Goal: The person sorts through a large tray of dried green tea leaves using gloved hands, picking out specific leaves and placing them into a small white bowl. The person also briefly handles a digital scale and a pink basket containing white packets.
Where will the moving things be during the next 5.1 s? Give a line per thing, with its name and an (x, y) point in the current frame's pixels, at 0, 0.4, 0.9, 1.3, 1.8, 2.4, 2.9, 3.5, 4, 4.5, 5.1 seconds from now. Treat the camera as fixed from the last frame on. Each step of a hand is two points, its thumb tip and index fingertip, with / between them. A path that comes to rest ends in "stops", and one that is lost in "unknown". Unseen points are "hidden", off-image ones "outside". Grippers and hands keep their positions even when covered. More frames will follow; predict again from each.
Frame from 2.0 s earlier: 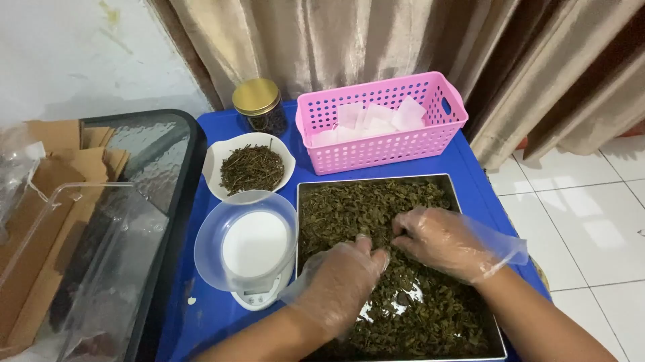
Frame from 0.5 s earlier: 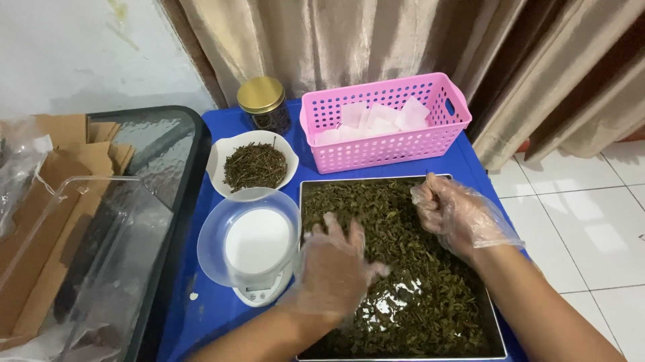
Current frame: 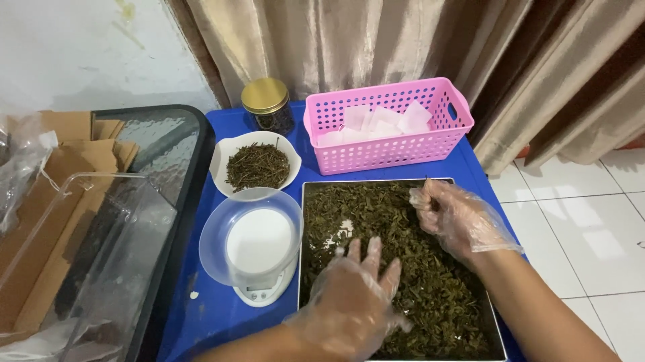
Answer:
left hand: (410, 334)/(399, 258) (346, 321)/(388, 288) (359, 274)/(396, 249) (345, 255)/(374, 225) (374, 249)/(390, 223) (398, 335)/(410, 311) (375, 298)/(376, 299) (399, 240)/(388, 220) (362, 248)/(371, 247) (362, 252)/(374, 239) (377, 239)/(388, 227)
right hand: (426, 185)/(423, 185) (417, 191)/(409, 196) (410, 205)/(408, 202) (417, 197)/(421, 201) (414, 202)/(406, 204) (413, 209)/(413, 210) (420, 192)/(421, 200) (409, 218)/(400, 222) (398, 239)/(392, 228) (405, 220)/(398, 212) (398, 238)/(393, 234)

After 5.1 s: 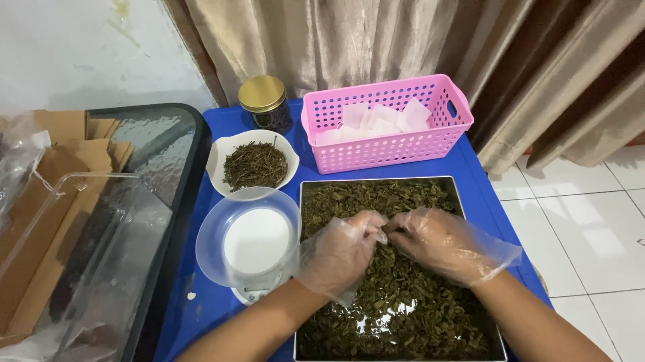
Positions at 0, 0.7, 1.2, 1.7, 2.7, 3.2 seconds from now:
pile of dried green tea leaves: (395, 267) (395, 267) (395, 267) (403, 265) (403, 266) (413, 258)
left hand: (375, 238)/(386, 226) (383, 231)/(376, 203) (390, 232)/(383, 212) (396, 273)/(389, 242) (392, 266)/(374, 262) (397, 326)/(406, 311)
right hand: (396, 237)/(391, 233) (391, 225)/(383, 229) (391, 224)/(392, 235) (438, 179)/(436, 178) (432, 257)/(415, 243) (420, 229)/(423, 235)

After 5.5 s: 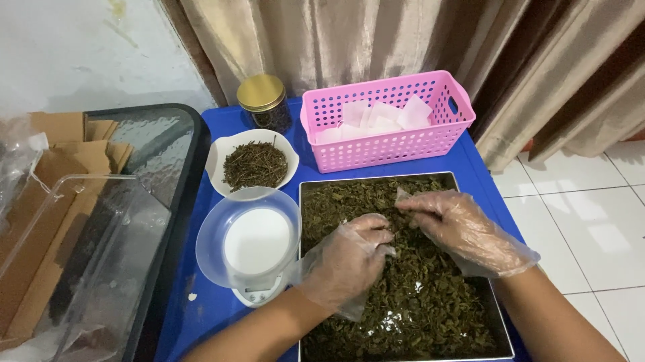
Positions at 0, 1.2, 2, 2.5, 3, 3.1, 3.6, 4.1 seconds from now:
pile of dried green tea leaves: (401, 267) (401, 263) (416, 267) (405, 281) (405, 281) (405, 281) (409, 277) (401, 269)
small bunch of thin tea stems: (401, 209) (391, 219) (404, 205) (391, 207) (269, 155) hidden hidden hidden
left hand: (389, 248)/(392, 241) (380, 239)/(378, 217) (410, 291)/(410, 254) (376, 312)/(380, 266) (395, 305)/(397, 270) (395, 302)/(399, 270) (400, 268)/(391, 253) (391, 317)/(391, 274)
right hand: (415, 218)/(397, 204) (399, 224)/(392, 225) (408, 200)/(405, 205) (396, 216)/(386, 223) (271, 167)/(265, 153) (262, 166)/(248, 138) (320, 213)/(320, 208) (355, 211)/(369, 233)

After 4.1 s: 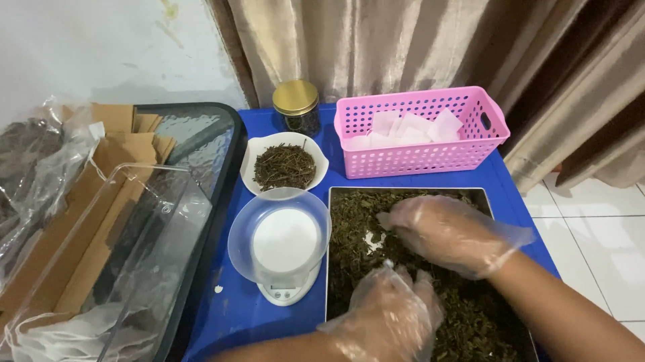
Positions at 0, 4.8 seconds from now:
pile of dried green tea leaves: (435, 278) (421, 281)
left hand: (421, 325)/(421, 283) outside
right hand: (393, 217)/(406, 239) (408, 237)/(399, 230)

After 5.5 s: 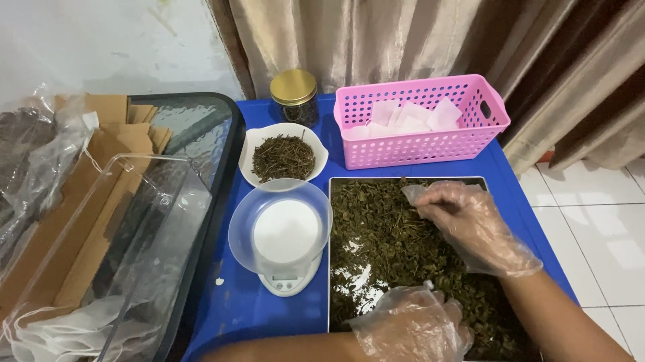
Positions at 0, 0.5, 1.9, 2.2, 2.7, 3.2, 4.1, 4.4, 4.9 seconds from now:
left hand: (422, 292)/(421, 317) (425, 298)/(419, 316) (415, 297)/(417, 313) (427, 292)/(419, 307) (353, 330)/(415, 298) (448, 345)/(451, 340) (415, 228)/(419, 221) (412, 219)/(414, 209) (406, 216)/(405, 203)
right hand: (419, 210)/(411, 206) (408, 236)/(383, 202) (424, 204)/(408, 196) (434, 222)/(407, 197) (416, 232)/(420, 245) (422, 217)/(411, 203) (427, 213)/(420, 200) (431, 213)/(420, 198) (431, 212)/(414, 207)

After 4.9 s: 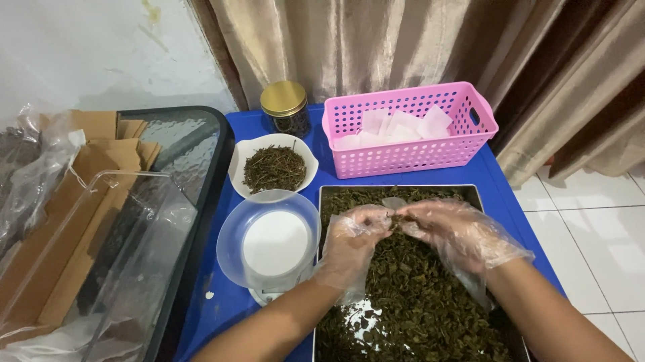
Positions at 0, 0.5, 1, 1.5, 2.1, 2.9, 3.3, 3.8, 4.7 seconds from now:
leafy dried tea sprig: (397, 220) (401, 223) (396, 223) (398, 225) (400, 218) (396, 232) (399, 240) (402, 238) (404, 226)
left hand: (389, 224)/(388, 210) (391, 222)/(389, 215) (388, 215)/(385, 211) (391, 220)/(389, 213) (394, 219)/(394, 208) (394, 219)/(392, 217) (394, 229)/(401, 230) (397, 227)/(406, 220) (394, 227)/(403, 213)
right hand: (414, 220)/(397, 215) (393, 239)/(389, 216) (404, 229)/(396, 216) (411, 227)/(398, 216) (406, 224)/(403, 212) (408, 231)/(398, 223) (406, 242)/(399, 229) (441, 221)/(408, 223) (419, 216)/(411, 219)

